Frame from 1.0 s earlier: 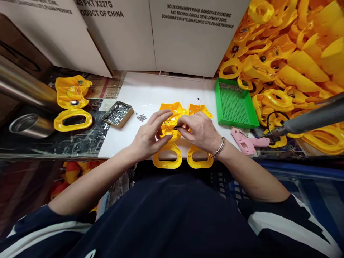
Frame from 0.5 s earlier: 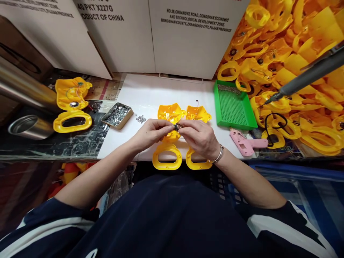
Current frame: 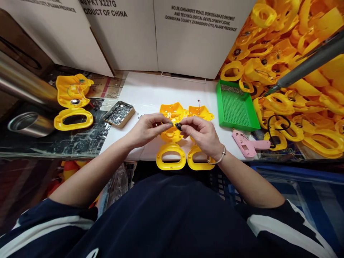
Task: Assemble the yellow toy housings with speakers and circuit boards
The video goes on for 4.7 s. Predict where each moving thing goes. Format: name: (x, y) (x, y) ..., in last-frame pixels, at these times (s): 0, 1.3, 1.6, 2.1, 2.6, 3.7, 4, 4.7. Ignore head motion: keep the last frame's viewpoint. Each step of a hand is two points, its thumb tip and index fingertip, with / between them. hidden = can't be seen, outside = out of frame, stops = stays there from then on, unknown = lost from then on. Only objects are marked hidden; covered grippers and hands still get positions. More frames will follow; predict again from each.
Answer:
yellow toy housing with loop handle: (171, 137) (175, 135) (176, 135) (176, 141) (176, 144) (180, 146) stops
yellow toy housing with loop handle: (201, 138) (201, 138) (201, 138) (207, 140) (207, 140) (204, 139) (203, 139) (207, 143)
small round black speaker: (179, 126) (172, 133) (172, 133) (176, 141) stops
left hand: (172, 125)/(172, 128) (161, 125)/(167, 123) (162, 124)/(167, 121) (166, 126)/(173, 124) (161, 127)/(169, 125) (195, 128)/(191, 129) (191, 127)/(189, 126) (183, 129)/(185, 128)
right hand: (181, 125)/(180, 125) (174, 132)/(176, 133) (177, 131)/(175, 135) (193, 117)/(190, 110) (191, 113)/(191, 115) (206, 139)/(203, 140) (201, 143)/(199, 141) (188, 141)/(185, 135)

